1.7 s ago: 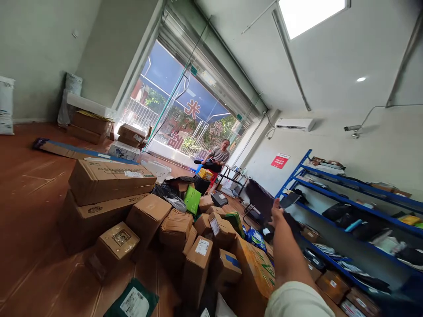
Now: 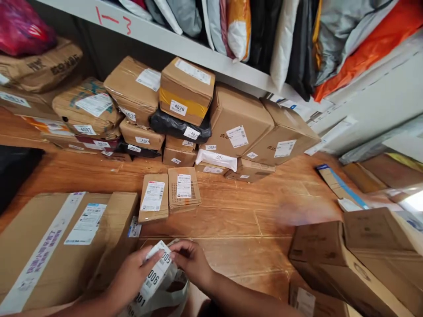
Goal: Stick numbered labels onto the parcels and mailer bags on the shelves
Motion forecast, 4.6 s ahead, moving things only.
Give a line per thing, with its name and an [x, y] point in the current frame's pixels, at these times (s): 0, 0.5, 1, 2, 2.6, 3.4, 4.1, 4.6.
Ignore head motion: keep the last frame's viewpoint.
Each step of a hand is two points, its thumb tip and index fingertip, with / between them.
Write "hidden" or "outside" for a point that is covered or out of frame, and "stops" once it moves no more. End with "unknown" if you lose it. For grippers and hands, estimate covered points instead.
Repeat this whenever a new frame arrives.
strip of numbered labels: [152, 280] [148, 282] [158, 304] [125, 295] [106, 315] outside outside outside
white number label 5005: [163, 254] [163, 224] [187, 208] stops
white number label 5006: [153, 277] [153, 258] [165, 278] [138, 259] [123, 272] [153, 223] stops
left hand: [166, 248]/[164, 258] [158, 260]/[154, 273] [170, 280]/[170, 288] [143, 263]/[144, 271] [130, 267]/[130, 278] [82, 315]/outside [66, 312]/[79, 298] [55, 294]/[73, 288]
right hand: [167, 254]/[166, 253] [170, 218]/[168, 220] [191, 206]/[190, 207] [180, 213]/[179, 220] [125, 272]/[134, 270] [153, 221]/[157, 224] [126, 241]/[132, 240] [128, 231]/[129, 234]

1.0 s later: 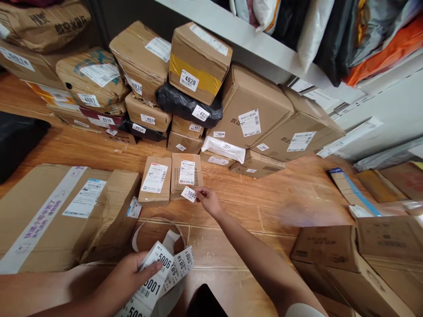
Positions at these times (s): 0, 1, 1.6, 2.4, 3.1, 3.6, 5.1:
strip of numbered labels: [152, 284] [118, 269] [97, 286] outside [36, 312] [27, 300] [5, 313]
white number label 5006: [161, 259] [134, 235] [118, 247] [153, 205] stops
narrow crumpled cardboard parcel: [119, 214] [119, 214] [119, 214] [119, 214] [114, 210] [117, 211] [46, 199]
left hand: [166, 261]/[165, 270] [139, 239]/[140, 248] [125, 242]/[125, 254] [73, 284]/[70, 305] [58, 279]/[73, 267] [46, 259]/[66, 256] [10, 270]/[34, 281]
right hand: [193, 191]/[192, 192] [181, 198]/[180, 205] [120, 247]/[129, 247] [154, 203]/[157, 207] [124, 219]/[131, 220] [127, 210]/[128, 213] [40, 251]/[46, 249]

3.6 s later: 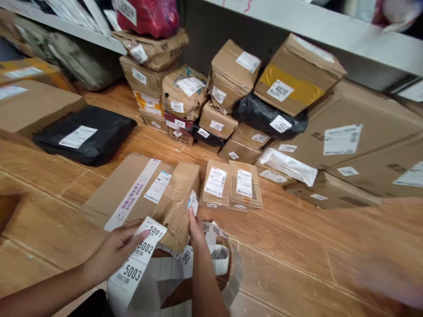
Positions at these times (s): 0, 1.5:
strip of numbered labels: [137, 262] [127, 267]
narrow crumpled cardboard parcel: [180, 204] [149, 182]
left hand: [149, 233]/[156, 234] [133, 234]/[138, 247]
right hand: [189, 206]/[185, 208] [145, 224]/[145, 223]

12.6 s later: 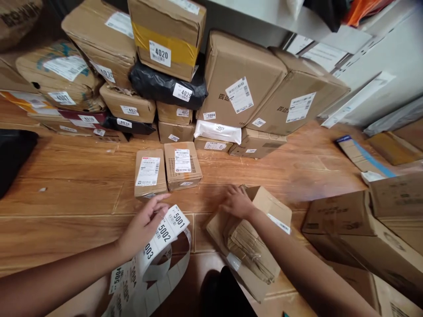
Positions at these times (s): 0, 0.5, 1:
strip of numbered labels: [157, 242] [140, 256] [136, 220]
left hand: [168, 206]/[170, 196] [151, 219]/[152, 208] [147, 189]/[144, 188]

